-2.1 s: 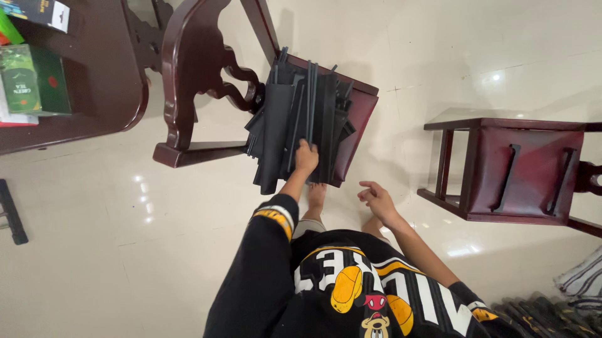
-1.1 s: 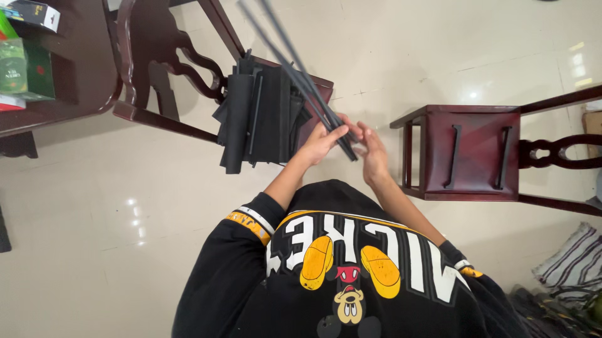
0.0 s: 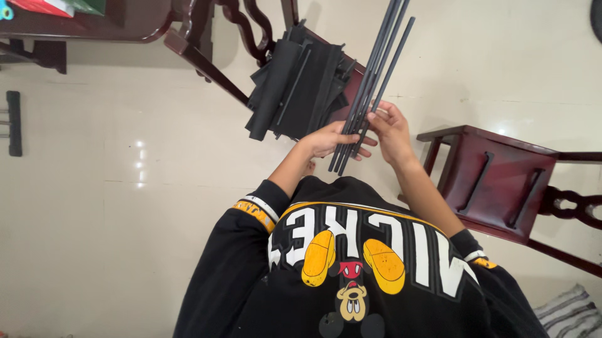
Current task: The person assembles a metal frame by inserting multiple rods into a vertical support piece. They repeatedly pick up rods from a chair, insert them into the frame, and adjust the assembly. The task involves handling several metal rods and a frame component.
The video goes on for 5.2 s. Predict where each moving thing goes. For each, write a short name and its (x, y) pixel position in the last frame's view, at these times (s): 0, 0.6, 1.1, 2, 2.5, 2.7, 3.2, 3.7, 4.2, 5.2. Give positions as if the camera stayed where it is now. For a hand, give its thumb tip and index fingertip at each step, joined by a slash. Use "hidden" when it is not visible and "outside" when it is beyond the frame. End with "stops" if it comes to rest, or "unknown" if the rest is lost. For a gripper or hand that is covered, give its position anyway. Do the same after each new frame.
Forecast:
bundle of black metal rods: (370, 83) (358, 84) (288, 116) (273, 116) (266, 110) (266, 113) (266, 111) (275, 103) (363, 77) (474, 117)
short black metal rod: (384, 87) (383, 89) (337, 125) (318, 99) (306, 82) hidden hidden hidden hidden hidden
black fabric sheet: (275, 89) (275, 89) (275, 89) (275, 89) (288, 93) (296, 97) (290, 114) stops
black metal rod: hidden hidden hidden hidden hidden (290, 62) (291, 85) (319, 78) hidden hidden
left hand: (358, 136)/(371, 128) (346, 136)/(356, 129) (289, 144)/(291, 147) (274, 146)/(274, 150) (268, 143)/(270, 147) (268, 142)/(268, 145) (269, 141)/(270, 145) (277, 131)/(279, 136) (357, 116)/(364, 114) (460, 173)/(467, 161)
right hand: (372, 114)/(374, 103) (366, 117)/(371, 107) (332, 140)/(334, 135) (313, 115)/(320, 115) (285, 111)/(272, 96) (295, 116)/(281, 101) (286, 104)/(299, 106) (313, 92)/(318, 100) (362, 107)/(366, 107) (442, 184)/(431, 172)

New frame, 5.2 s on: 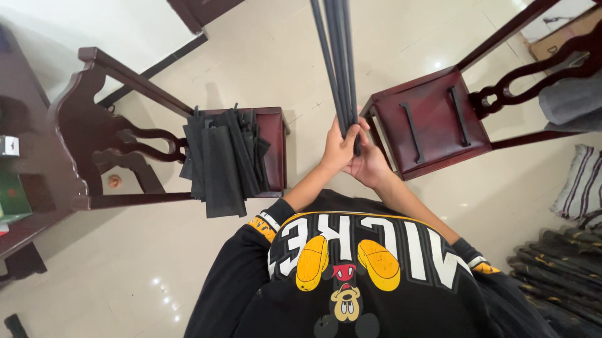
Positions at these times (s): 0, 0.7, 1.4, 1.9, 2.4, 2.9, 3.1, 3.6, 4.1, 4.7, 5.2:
bundle of black metal rods: (340, 70) (384, 104) (391, 108) (442, 138) (438, 138) (442, 123) stops
black frame support bar: (412, 132) (412, 132) (412, 132) (412, 132) (412, 132) (435, 139) (435, 137) (433, 136) (431, 137) (427, 134) (428, 131)
left hand: (357, 124)/(358, 110) (414, 119)/(401, 133) (405, 123)/(404, 128) (391, 140)/(391, 143) (418, 136)/(413, 140) (422, 137)/(412, 139) (421, 136)/(413, 135) (418, 135)/(414, 134) (416, 139)/(408, 138) (411, 135)/(403, 134) (411, 134)/(404, 134)
right hand: (363, 138)/(348, 134) (390, 160)/(385, 165) (398, 159)/(396, 167) (432, 168)/(429, 182) (439, 172)/(445, 181) (448, 156)/(458, 153) (450, 153)/(459, 149) (454, 151)/(458, 148) (460, 151)/(463, 148) (459, 153)/(464, 150) (453, 154)/(458, 152)

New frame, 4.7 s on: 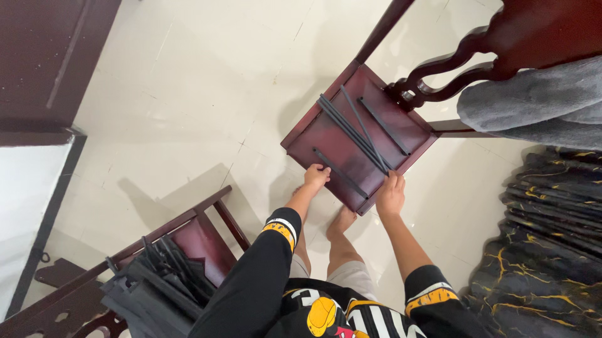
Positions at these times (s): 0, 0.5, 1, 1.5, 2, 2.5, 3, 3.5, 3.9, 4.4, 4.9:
black metal rod: (364, 129) (361, 137) (372, 138) (370, 128) (405, 177) (453, 244) (464, 232) (580, 42) (454, 125) (366, 141) (289, 165)
black frame support bar: (340, 174) (339, 171) (340, 184) (312, 221) outside outside outside outside (386, 285) (378, 303) (344, 230)
gray towel: (534, 103) (534, 103) (534, 103) (534, 103) (534, 103) (534, 103) (534, 103) (542, 83) (416, 161) (379, 177) (349, 218)
left hand: (330, 167)/(323, 165) (328, 167)/(323, 165) (330, 167)/(324, 171) (307, 185)/(312, 177) (343, 265)/(344, 251) (380, 304)/(388, 298) (355, 270)/(357, 254) (377, 230)/(396, 204) (379, 189)/(391, 182) (363, 198)/(377, 189) (323, 154)/(332, 158)
right hand: (385, 178)/(389, 171) (378, 184)/(383, 179) (381, 195)/(383, 191) (383, 205)/(377, 198) (380, 267)/(381, 253) (444, 299)/(416, 283) (444, 231)/(441, 222) (600, 105)/outside (440, 211)/(448, 195) (384, 221)/(393, 218) (360, 242)/(361, 234)

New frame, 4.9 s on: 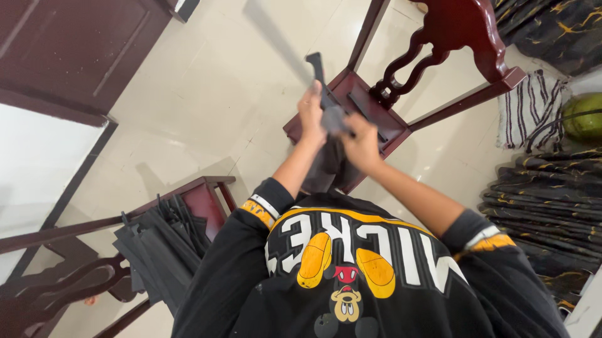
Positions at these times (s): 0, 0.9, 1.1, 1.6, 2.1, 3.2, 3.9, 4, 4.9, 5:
black metal rod: (293, 61) (300, 108) (395, 43) (540, 18) (515, 11) (490, 28) (459, 120) (458, 122) (391, 122) (386, 122)
black frame support bar: (326, 108) (314, 106) (356, 134) (369, 137) (370, 137) (360, 126) (335, 157) (332, 161) (306, 154) (303, 155)
gray towel: (331, 141) (329, 147) (365, 109) (457, 71) (462, 74) (490, 83) stops
left hand: (316, 80)/(322, 92) (305, 79)/(316, 76) (352, 99)/(361, 102) (368, 106)/(384, 101) (369, 104)/(383, 101) (358, 93)/(373, 88) (325, 125)/(342, 124) (323, 129)/(340, 128) (314, 128)/(316, 130) (313, 129)/(315, 130)
right hand: (337, 134)/(338, 124) (339, 154)/(339, 143) (365, 106)/(370, 100) (491, 41)/(493, 43) (484, 57)/(507, 55) (471, 75)/(473, 71) (393, 120)/(402, 113) (390, 124)/(399, 117) (373, 140)/(374, 134) (372, 145)/(377, 130)

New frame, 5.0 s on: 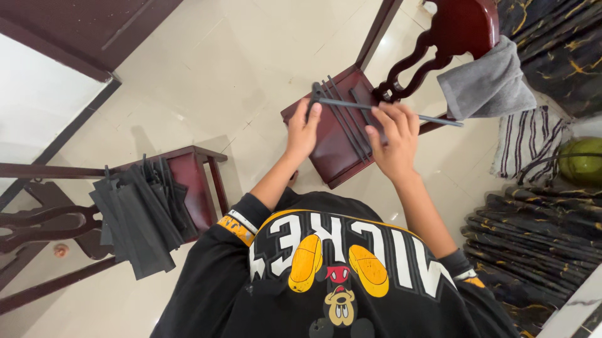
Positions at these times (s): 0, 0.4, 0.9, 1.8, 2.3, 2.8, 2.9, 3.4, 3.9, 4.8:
black metal rod: (389, 112) (395, 136) (390, 149) (405, 135) (394, 133) (391, 146) (371, 154) (395, 145) (404, 145) (395, 159)
black frame support bar: (304, 130) (301, 142) (295, 138) (290, 127) (292, 123) (293, 128) (293, 128) (299, 124) (309, 125) (312, 127)
left hand: (318, 105)/(320, 109) (297, 95)/(322, 92) (314, 90)/(345, 97) (293, 89)/(305, 102) (295, 88)/(304, 102) (301, 93)/(308, 108) (304, 97)/(308, 106) (307, 92)/(312, 108) (320, 96)/(324, 112) (323, 102)/(324, 112)
right hand: (372, 130)/(379, 116) (353, 135)/(350, 126) (348, 140)/(343, 134) (336, 113)/(343, 105) (339, 105)/(344, 101) (339, 116)/(343, 124) (339, 125)/(339, 134) (351, 123)/(355, 117) (367, 124)/(373, 122) (364, 130)/(361, 134)

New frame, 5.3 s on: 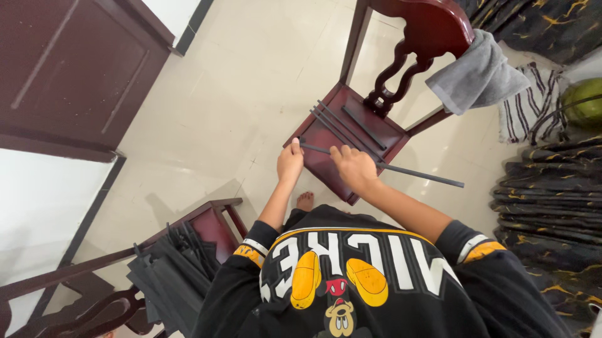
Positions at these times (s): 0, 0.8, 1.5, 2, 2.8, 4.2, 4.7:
black metal rod: (381, 165) (367, 175) (366, 184) (368, 178) (292, 112) (310, 110) (370, 129)
black frame support bar: (293, 166) (290, 168) (294, 168) (293, 172) (255, 183) (259, 160) (278, 169)
left hand: (295, 139)/(301, 155) (292, 145)/(296, 152) (300, 145)/(302, 153) (298, 147)/(304, 157) (239, 166)/(252, 172) (253, 140)/(262, 139) (272, 148)/(287, 143)
right hand: (335, 159)/(333, 150) (330, 162)/(331, 164) (338, 160)/(338, 172) (342, 163)/(343, 175) (369, 135)/(369, 135) (346, 182)/(349, 177) (339, 173)/(337, 167)

